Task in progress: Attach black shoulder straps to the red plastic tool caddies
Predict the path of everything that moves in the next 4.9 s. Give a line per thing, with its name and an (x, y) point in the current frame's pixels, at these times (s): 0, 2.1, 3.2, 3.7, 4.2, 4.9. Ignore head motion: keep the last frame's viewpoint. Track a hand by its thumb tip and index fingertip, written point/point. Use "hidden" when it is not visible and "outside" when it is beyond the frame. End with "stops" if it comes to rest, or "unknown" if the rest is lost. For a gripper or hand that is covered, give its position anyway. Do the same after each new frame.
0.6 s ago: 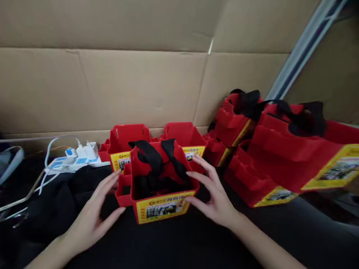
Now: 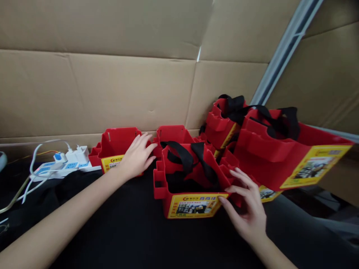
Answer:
red plastic caddy with black strap: (191, 183) (173, 153) (170, 149) stops
red plastic caddy with yellow label: (175, 138) (110, 190) (124, 175) stops
left hand: (152, 157)/(155, 147) (70, 210)/(80, 199) unknown
right hand: (219, 193)/(224, 190) (181, 164)/(178, 153) unknown

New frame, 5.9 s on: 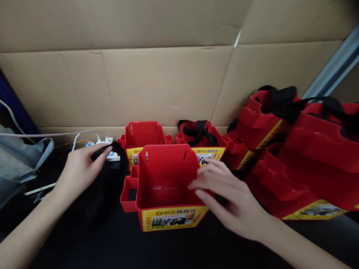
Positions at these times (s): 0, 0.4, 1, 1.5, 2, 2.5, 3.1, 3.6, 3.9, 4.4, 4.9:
black shoulder strap: (112, 153) (167, 134) (164, 116) (166, 134) (171, 128) (166, 132) (179, 132) (173, 135) (172, 135) (166, 139) (168, 140)
left hand: (112, 149)/(112, 146) (171, 134)/(178, 128) (130, 120)/(127, 125) (162, 132)/(166, 132) (133, 126)/(135, 128) (164, 132)/(157, 142) (166, 135)/(168, 121) (155, 134)/(152, 137) (154, 134)/(151, 137) (150, 140)/(147, 140) (163, 138)/(166, 137)
right hand: (197, 191)/(189, 189) (179, 134)/(162, 120) (221, 116)/(208, 109) (175, 136)/(167, 127) (216, 128)/(212, 127) (171, 138)/(166, 132) (190, 139)/(185, 130) (200, 135)/(195, 130) (202, 129)/(194, 122) (187, 138)/(186, 137) (176, 145)/(168, 137)

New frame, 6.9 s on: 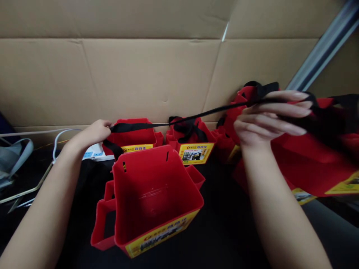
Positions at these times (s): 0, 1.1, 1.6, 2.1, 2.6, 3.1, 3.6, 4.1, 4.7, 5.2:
red plastic caddy with yellow label: (154, 200) (138, 200) (136, 201) (147, 198) (147, 198) (151, 195) (151, 196) (151, 196) (152, 195) (154, 194)
black shoulder strap: (179, 121) (175, 153) (179, 160) (178, 152) (170, 164) (130, 212) (146, 192) (159, 160) (140, 227) (147, 224)
left hand: (108, 135)/(115, 134) (151, 159)/(162, 154) (151, 161)/(163, 155) (154, 151)/(164, 145) (169, 158)/(170, 163) (103, 167)/(107, 178) (151, 181)/(144, 188) (164, 154)/(163, 157) (132, 176)/(148, 164) (129, 225)/(126, 256)

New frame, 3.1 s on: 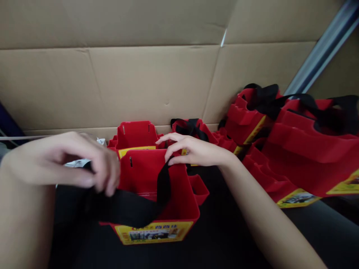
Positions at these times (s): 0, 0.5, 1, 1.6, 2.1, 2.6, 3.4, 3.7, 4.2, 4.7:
black shoulder strap: (137, 209) (151, 191) (163, 162) (146, 224) (153, 221) (158, 184) (163, 149) (152, 162) (170, 141) (159, 156)
left hand: (112, 168)/(115, 179) (156, 181)/(149, 188) (167, 155)/(166, 158) (138, 177)/(152, 165) (137, 221)/(135, 249) unknown
right hand: (171, 162)/(166, 163) (169, 165)/(166, 166) (166, 163)/(169, 167) (169, 163)/(167, 166) (174, 166)/(170, 167) (183, 167)/(168, 165) (205, 153)/(202, 148) (156, 163)/(156, 158) (220, 127)/(221, 126) (181, 155)/(173, 153)

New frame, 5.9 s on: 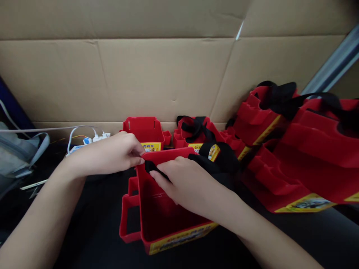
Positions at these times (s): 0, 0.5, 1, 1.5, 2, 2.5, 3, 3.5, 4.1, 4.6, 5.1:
red plastic caddy with yellow label: (173, 202) (173, 202) (178, 203) (179, 209) (179, 210) (180, 209) (181, 209) (176, 200) (189, 220) (182, 222) (184, 218)
black shoulder strap: (156, 169) (152, 169) (170, 174) (181, 181) (181, 180) (183, 180) (183, 183) (183, 178) (183, 233) (166, 213) (175, 138)
left hand: (141, 158)/(136, 165) (143, 162)/(146, 167) (147, 162)/(143, 166) (128, 130)/(133, 123) (125, 131)/(133, 133) (144, 164)/(150, 173) (142, 162)/(156, 162) (127, 138)/(134, 138) (124, 138)/(136, 137) (153, 168)/(153, 173) (158, 162)/(165, 154)
right hand: (155, 169)/(163, 180) (154, 168)/(160, 176) (163, 152)/(160, 151) (166, 154)/(167, 163) (166, 154)/(166, 165) (167, 153)/(171, 166) (167, 153)/(166, 164) (169, 152)/(164, 159) (170, 163)/(164, 175) (180, 159)/(178, 174) (174, 143)/(169, 139)

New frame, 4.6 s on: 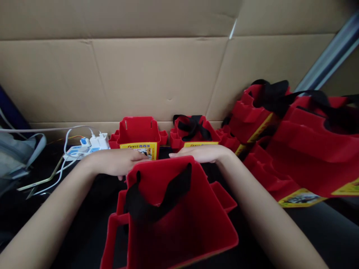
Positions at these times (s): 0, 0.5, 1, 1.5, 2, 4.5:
black shoulder strap: (160, 209) (169, 137) (181, 117) (182, 119) (159, 118) (124, 133)
left hand: (148, 166)/(148, 171) (153, 160)/(160, 153) (140, 130)/(144, 119) (143, 141)/(153, 124) (147, 138)/(153, 124) (115, 126)/(119, 123)
right hand: (174, 157)/(172, 172) (169, 142)/(164, 138) (178, 126)/(174, 107) (177, 96)/(177, 90) (165, 122)/(151, 109) (198, 164)/(195, 165)

